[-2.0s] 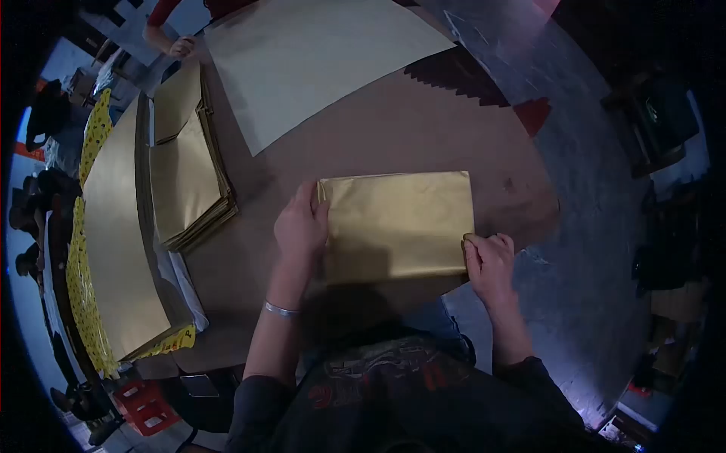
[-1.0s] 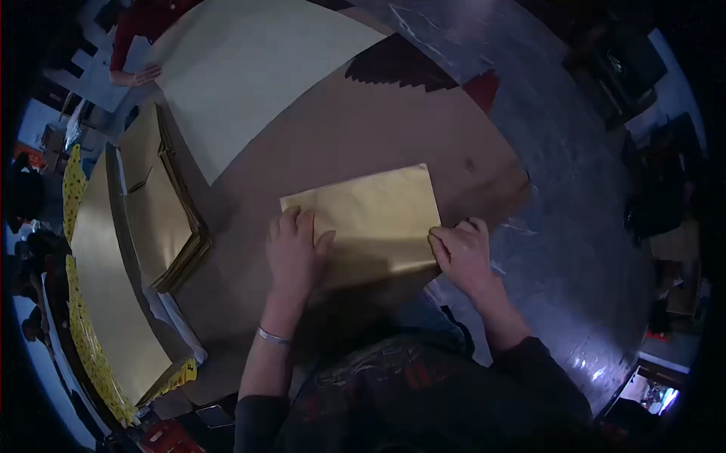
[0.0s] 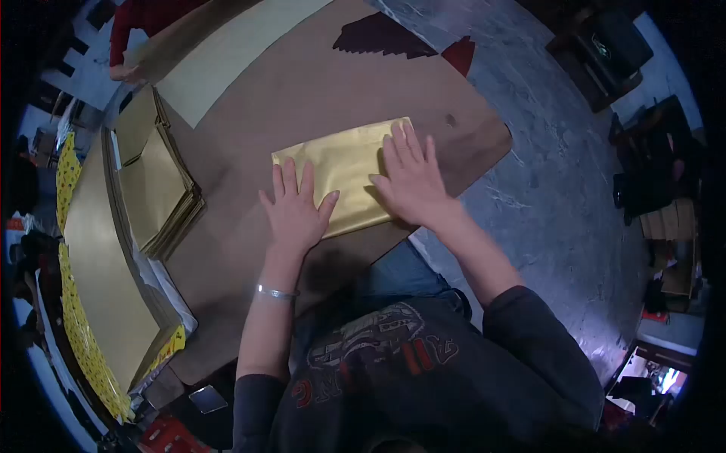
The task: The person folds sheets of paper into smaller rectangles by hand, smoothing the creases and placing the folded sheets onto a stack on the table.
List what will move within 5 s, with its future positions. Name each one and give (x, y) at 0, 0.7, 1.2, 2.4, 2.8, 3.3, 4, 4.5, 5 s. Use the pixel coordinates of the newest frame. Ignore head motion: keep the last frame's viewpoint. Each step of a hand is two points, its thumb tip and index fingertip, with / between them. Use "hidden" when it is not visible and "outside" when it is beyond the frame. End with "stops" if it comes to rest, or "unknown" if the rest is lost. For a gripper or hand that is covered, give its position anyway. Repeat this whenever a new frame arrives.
small folded gold paper: (349, 178) (330, 181) (330, 186) (348, 182) (338, 184) (338, 178) (345, 178) (332, 183) (312, 193)
left hand: (332, 195)/(306, 164) (343, 167)/(322, 140) (303, 173)/(297, 145) (303, 172)/(296, 144) (347, 188)/(332, 159) (333, 217)/(321, 183) (298, 188)/(279, 157) (288, 157)/(277, 151) (287, 164)/(289, 150)
right hand: (374, 178)/(391, 136) (358, 173)/(363, 139) (320, 238)/(307, 196) (398, 239)/(415, 192) (344, 183)/(363, 136) (334, 193)/(348, 151) (363, 163)/(375, 126) (363, 161)/(366, 125) (370, 142)/(372, 134)

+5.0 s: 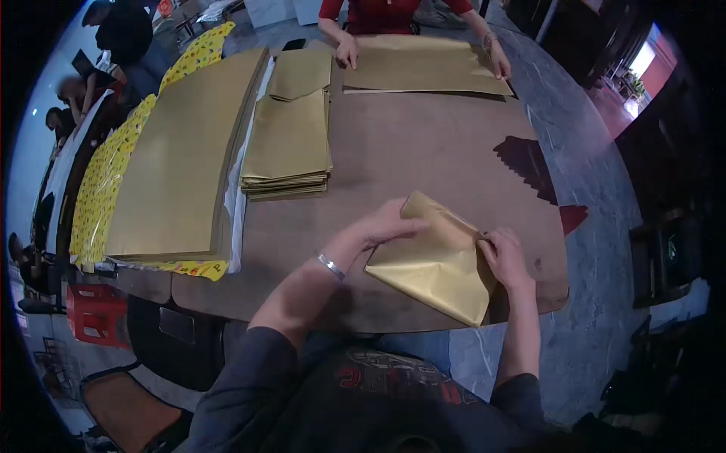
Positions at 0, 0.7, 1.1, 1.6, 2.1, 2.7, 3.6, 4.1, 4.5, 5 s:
small folded gold paper: (437, 258) (279, 122) (284, 132) (290, 133) (285, 135) (288, 131) (294, 139) stops
left hand: (428, 223)/(429, 211) (274, 160)/(285, 137) (295, 162)/(302, 140) (347, 161)/(331, 140) (325, 149)/(326, 124) (409, 201)/(401, 173) (275, 109)/(262, 110) (266, 115)/(267, 106) (281, 126)/(272, 110) (283, 123)/(270, 109)
right hand: (482, 246)/(487, 241) (479, 249)/(484, 240) (477, 248)/(483, 240) (477, 249)/(483, 240) (477, 249)/(483, 241) (428, 231)/(442, 206) (327, 116)/(347, 109) (305, 122)/(324, 97) (287, 131)/(300, 111) (285, 132)/(308, 103)

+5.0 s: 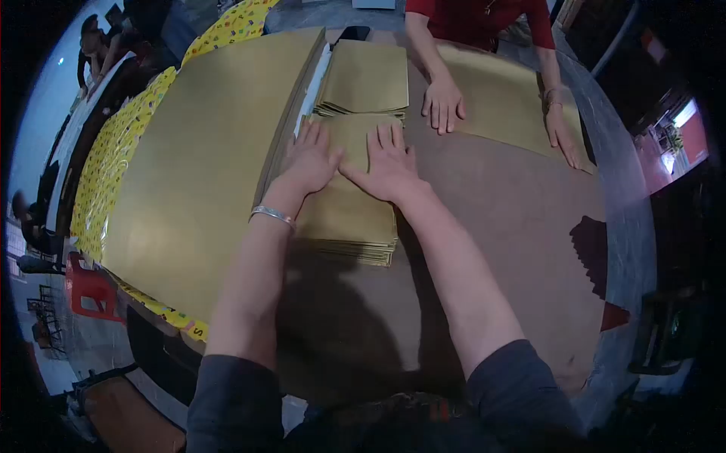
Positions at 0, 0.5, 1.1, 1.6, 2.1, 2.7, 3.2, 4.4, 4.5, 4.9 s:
large gold paper sheet: (193, 164) (193, 164) (193, 164) (193, 164) (193, 164) (181, 189) stops
left hand: (338, 150)/(322, 124) (342, 152)/(322, 125) (341, 150)/(331, 132) (364, 197)/(346, 170) (242, 242)/(239, 230) (214, 318)/(207, 300) (205, 300)/(202, 296) (209, 329)/(206, 310) (210, 329)/(207, 311) (212, 317)/(207, 307)
right hand: (343, 168)/(377, 128) (348, 191)/(376, 147) (412, 312)/(432, 268) (419, 312)/(436, 272) (420, 311)/(436, 274) (416, 307)/(430, 274) (269, 323)/(262, 308) (222, 301)/(205, 291) (221, 300)/(208, 292) (229, 298)/(215, 290)

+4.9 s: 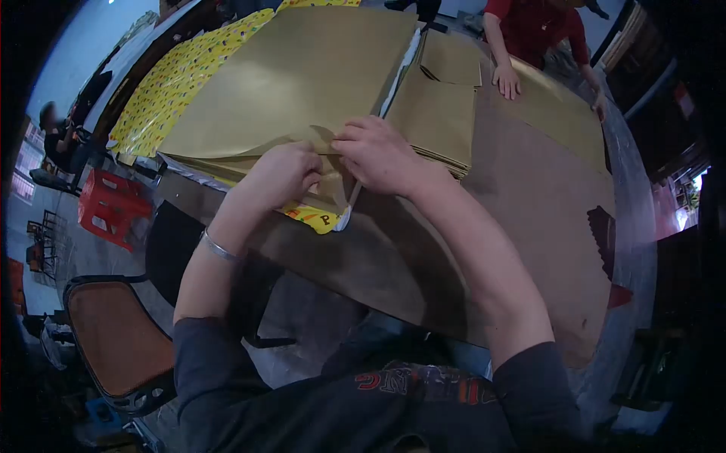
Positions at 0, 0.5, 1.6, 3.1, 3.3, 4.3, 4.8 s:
large gold paper sheet: (306, 82) (306, 80) (299, 81) (305, 62) (302, 57) outside (570, 101)
left hand: (317, 180)/(312, 171) (316, 173)/(310, 171) (304, 160)/(297, 159) (268, 126)/(289, 102) (265, 122)/(280, 105) (190, 118)/(158, 106) unknown
right hand: (349, 159)/(339, 149) (352, 164)/(342, 153) (339, 157)/(337, 145) (342, 112)/(336, 107) (341, 106)/(334, 100) unknown

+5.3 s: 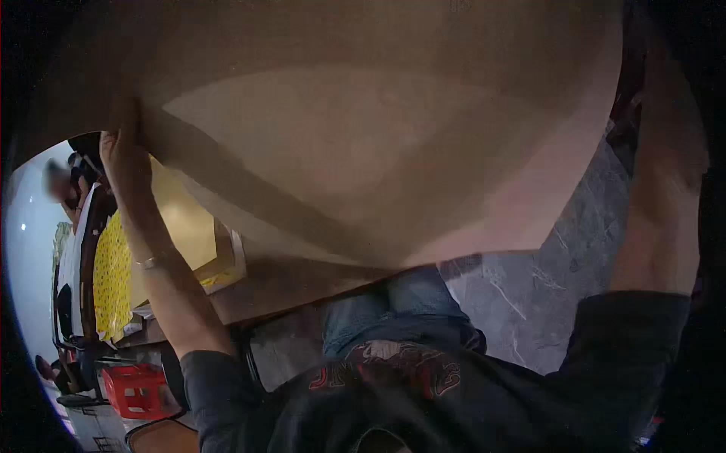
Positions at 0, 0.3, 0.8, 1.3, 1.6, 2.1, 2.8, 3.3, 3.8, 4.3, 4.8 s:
large gold paper sheet: (380, 108) (393, 133) (392, 128) (408, 136) (415, 119) (421, 121) (422, 106) (413, 86) (401, 106) (396, 143) (398, 152)
left hand: (125, 105)/(127, 92) (210, 110)/(217, 101) (285, 127)/(285, 128) (304, 125)/(301, 127) (420, 166)/(419, 142) (440, 156)/(437, 134) (331, 101)/(338, 110) (319, 95)/(327, 95) (279, 111)/(282, 112) (310, 137)/(297, 141) (307, 143)/(296, 147)
right hand: (428, 13)/(429, 1) outside (431, 20)/(434, 15) (456, 27)/(459, 23) (470, 22)/(473, 19) (484, 27)/(487, 25) (478, 5)/(480, 3) outside (495, 42)/(486, 32) (500, 125)/(494, 127) (488, 141)/(488, 143)

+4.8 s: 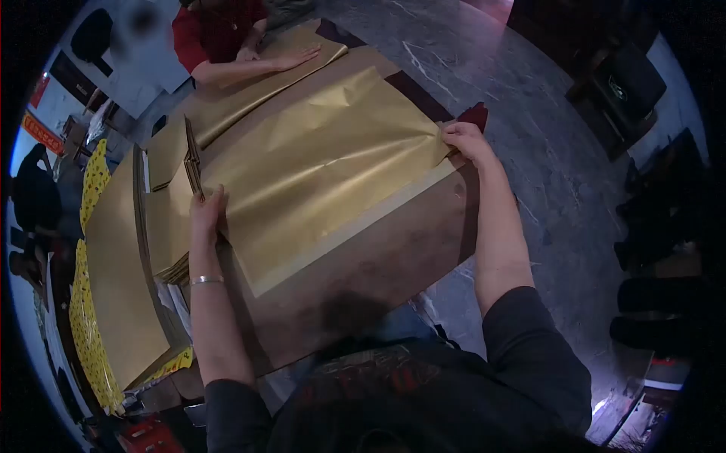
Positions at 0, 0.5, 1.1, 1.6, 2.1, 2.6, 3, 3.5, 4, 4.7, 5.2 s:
large gold paper sheet: (331, 176) (314, 177) (310, 182) (322, 180) (328, 176) (333, 174) (331, 176) (324, 181) (314, 185) stops
left hand: (221, 187)/(213, 191) (235, 254)/(223, 244) (239, 265)/(230, 255) (240, 263)/(235, 254) (242, 264)/(238, 255) (245, 263)/(240, 256) (242, 263)/(236, 255) (239, 262)/(234, 253) (239, 266)/(233, 256) (240, 268)/(235, 259) (245, 273)/(236, 260)

